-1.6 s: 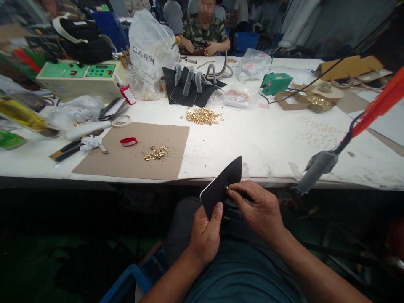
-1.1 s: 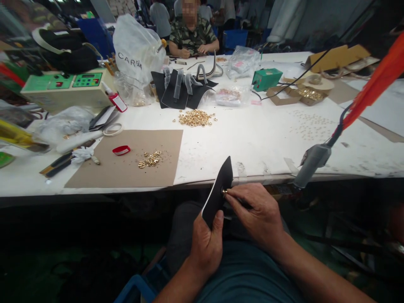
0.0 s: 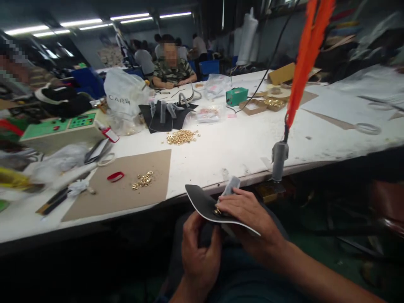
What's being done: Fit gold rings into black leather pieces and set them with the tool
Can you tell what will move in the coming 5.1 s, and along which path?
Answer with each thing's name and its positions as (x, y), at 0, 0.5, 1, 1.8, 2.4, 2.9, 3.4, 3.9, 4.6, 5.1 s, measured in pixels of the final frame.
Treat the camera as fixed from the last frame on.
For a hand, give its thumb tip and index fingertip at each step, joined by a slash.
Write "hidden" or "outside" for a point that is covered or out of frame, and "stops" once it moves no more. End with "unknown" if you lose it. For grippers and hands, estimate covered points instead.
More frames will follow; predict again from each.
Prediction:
black and beige leather panel: (218, 212) (229, 231) (223, 206) (221, 200) (223, 205) (220, 196) (219, 194) (219, 194) (222, 211) (221, 211)
gold ring fitting: (217, 210) (226, 222) hidden hidden hidden hidden hidden hidden hidden hidden
left hand: (214, 228)/(200, 212) (219, 227)/(215, 223) (216, 210)/(213, 206) (206, 178)/(201, 167) (211, 178)/(209, 172) (210, 179)/(209, 173) (210, 180)/(209, 173) (210, 179)/(209, 173) (214, 182)/(211, 175) (215, 182)/(211, 175)
right hand: (231, 220)/(218, 210) (240, 235)/(226, 220) (227, 205)/(222, 207) (212, 176)/(218, 180) (217, 165)/(221, 167) (259, 133)/(262, 133) (254, 138)/(257, 139) (250, 136)/(253, 137) (210, 178)/(210, 181) (211, 178)/(213, 179)

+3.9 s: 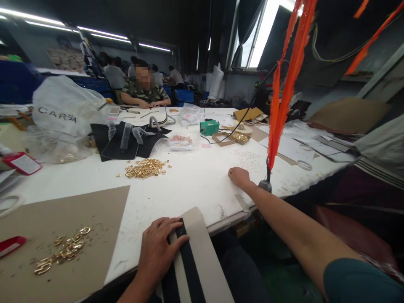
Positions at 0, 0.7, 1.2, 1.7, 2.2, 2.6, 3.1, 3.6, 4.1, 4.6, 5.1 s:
black and beige leather panel: (196, 261) (200, 297) (198, 297) (200, 293) (197, 284) (202, 288) (201, 289) (200, 290) (198, 293) stops
gray electric screwdriver: (265, 188) (265, 188) (265, 188) (265, 188) (267, 195) (270, 193) (268, 192) (217, 183) (206, 192) (202, 195) (200, 195)
left hand: (183, 236)/(182, 227) (189, 242)/(185, 232) (189, 243)/(185, 231) (187, 243)/(184, 231) (186, 240)/(185, 229) (188, 243)/(184, 230) stops
right hand: (226, 174)/(229, 175) (184, 237)/(184, 242) (185, 236)/(187, 237) (186, 234)/(187, 238) (244, 211)/(247, 208) (254, 196)/(261, 195) (244, 197)/(251, 193) (173, 210)/(185, 206) (167, 215)/(177, 217) (166, 220)/(175, 221) (168, 220)/(176, 219)

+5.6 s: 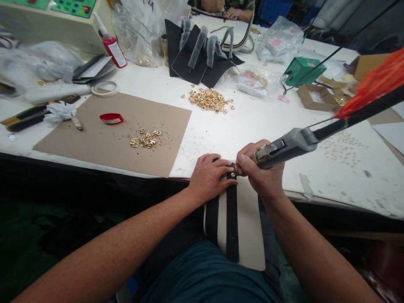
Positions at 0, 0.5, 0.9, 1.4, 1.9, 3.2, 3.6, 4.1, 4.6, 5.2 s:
black and beige leather panel: (233, 219) (234, 219) (235, 216) (236, 217) (237, 216) (162, 214) (151, 200) (156, 202) (205, 217) (231, 219)
gray electric screwdriver: (281, 150) (271, 150) (293, 144) (333, 189) (336, 194) stops
gold ring fitting: hidden hidden hidden hidden hidden hidden (150, 136) (184, 151) (222, 215) (248, 226)
left hand: (237, 182)/(234, 171) (236, 182)/(234, 170) (235, 182)/(234, 171) (236, 180)/(235, 169) (237, 183)/(235, 171) (131, 216)/(149, 207) (127, 197)/(146, 186) (145, 195)/(156, 180) (208, 229)/(208, 204) (235, 249)/(233, 223)
right hand: (238, 156)/(249, 161) (233, 155)/(244, 162) (255, 151)/(256, 153) (320, 188)/(319, 186) (282, 237)/(274, 221) (156, 136)/(150, 132) (152, 136)/(148, 136) (181, 153)/(187, 154) (226, 219)/(226, 222) (251, 231)/(252, 237)

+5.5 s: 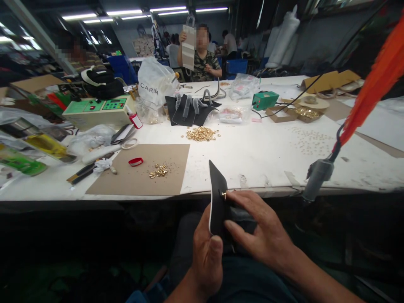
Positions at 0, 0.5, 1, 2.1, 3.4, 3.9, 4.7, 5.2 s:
black and beige leather panel: (218, 200) (235, 227) (252, 241) (235, 210) (234, 194) (233, 195) (231, 210) (230, 212)
gold ring fitting: (225, 194) (237, 219) (248, 226) hidden hidden hidden hidden hidden
left hand: (219, 231)/(223, 205) (235, 225)/(221, 208) (237, 231)/(230, 232) (224, 179)/(221, 164) (226, 181)/(224, 173) (226, 182)/(224, 174) (230, 186)/(227, 176) (230, 186)/(226, 177)
right hand: (229, 221)/(227, 196) (249, 238)/(240, 219) (261, 246)/(248, 226) (230, 179)/(233, 181) (305, 147)/(307, 150) (307, 158)/(309, 159) (262, 179)/(263, 181) (228, 180)/(228, 183)

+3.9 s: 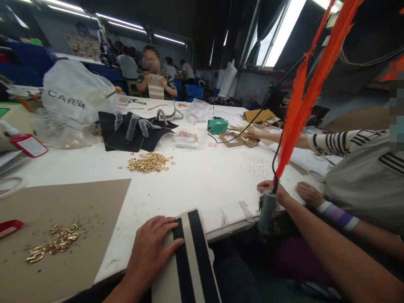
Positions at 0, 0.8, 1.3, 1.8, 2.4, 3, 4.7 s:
black and beige leather panel: (188, 261) (186, 293) (184, 300) (183, 301) (181, 295) (182, 293) (182, 289)
gray electric screwdriver: (267, 212) (267, 212) (267, 212) (267, 212) (267, 212) (253, 201) (196, 207)
left hand: (179, 239)/(177, 227) (184, 247)/(180, 232) (184, 247)/(180, 233) (184, 249)/(180, 234) stops
right hand: (257, 189)/(259, 188) (220, 240)/(222, 236) (181, 241)/(181, 243) (179, 240)/(183, 241) (263, 235)/(276, 233) (226, 218)/(235, 208) (165, 224)/(175, 225)

